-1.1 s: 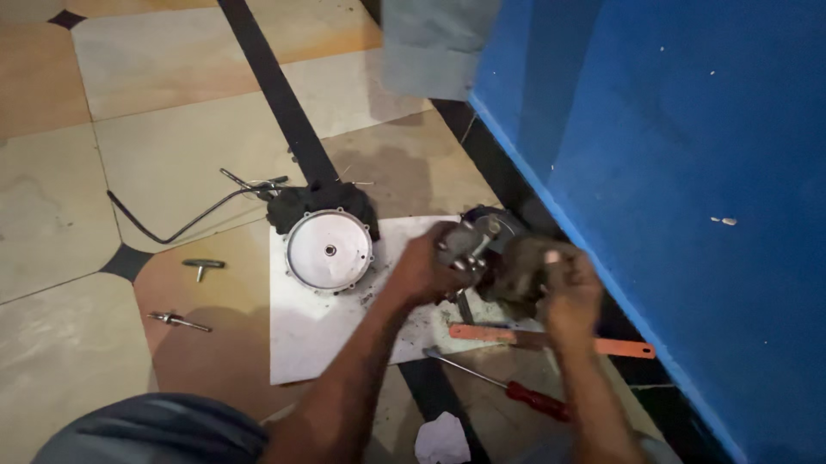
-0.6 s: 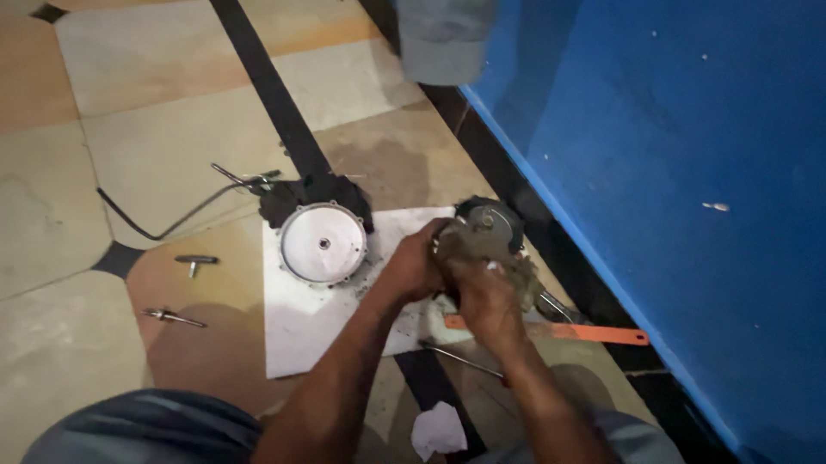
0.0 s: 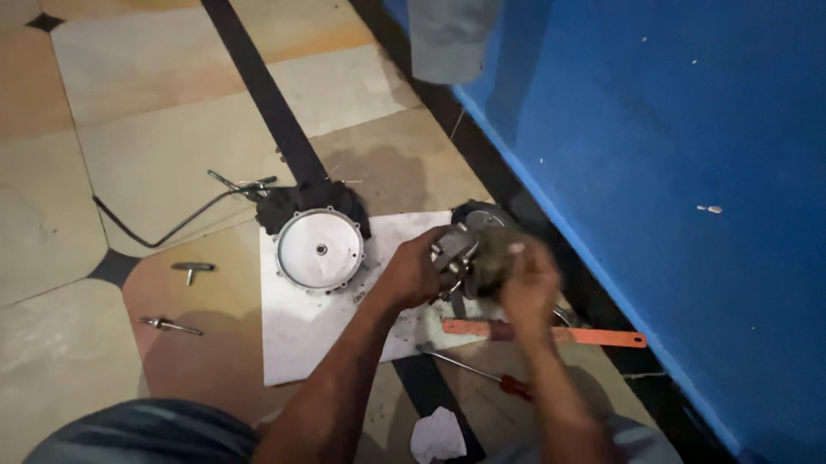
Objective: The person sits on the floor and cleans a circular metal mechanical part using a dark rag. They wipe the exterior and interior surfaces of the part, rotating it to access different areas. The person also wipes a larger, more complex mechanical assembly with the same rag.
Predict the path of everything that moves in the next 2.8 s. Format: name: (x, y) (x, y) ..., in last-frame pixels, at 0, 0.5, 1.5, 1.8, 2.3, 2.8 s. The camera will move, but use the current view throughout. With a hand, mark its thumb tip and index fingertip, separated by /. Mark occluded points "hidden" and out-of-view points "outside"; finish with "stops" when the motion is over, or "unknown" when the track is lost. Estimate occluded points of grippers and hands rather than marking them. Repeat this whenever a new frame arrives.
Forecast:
metal mechanical assembly: (454, 255) (459, 249) (438, 237) (439, 238) (434, 232) (472, 236)
dark olive rag: (494, 260) (528, 266) (503, 279) (529, 279) (521, 288) (505, 288)
orange hacksaw blade: (550, 334) (550, 334) (550, 334) (550, 334) (550, 334) (526, 351)
left hand: (459, 277)/(455, 226) (454, 273)/(453, 231) (435, 255)/(426, 207) (444, 269)/(428, 215) (430, 269)/(416, 197) (460, 247)/(452, 231)
right hand: (514, 244)/(516, 235) (576, 242)/(568, 242) (513, 295)/(508, 280) (565, 264)/(571, 259) (459, 295)/(468, 276) (515, 260)/(499, 264)

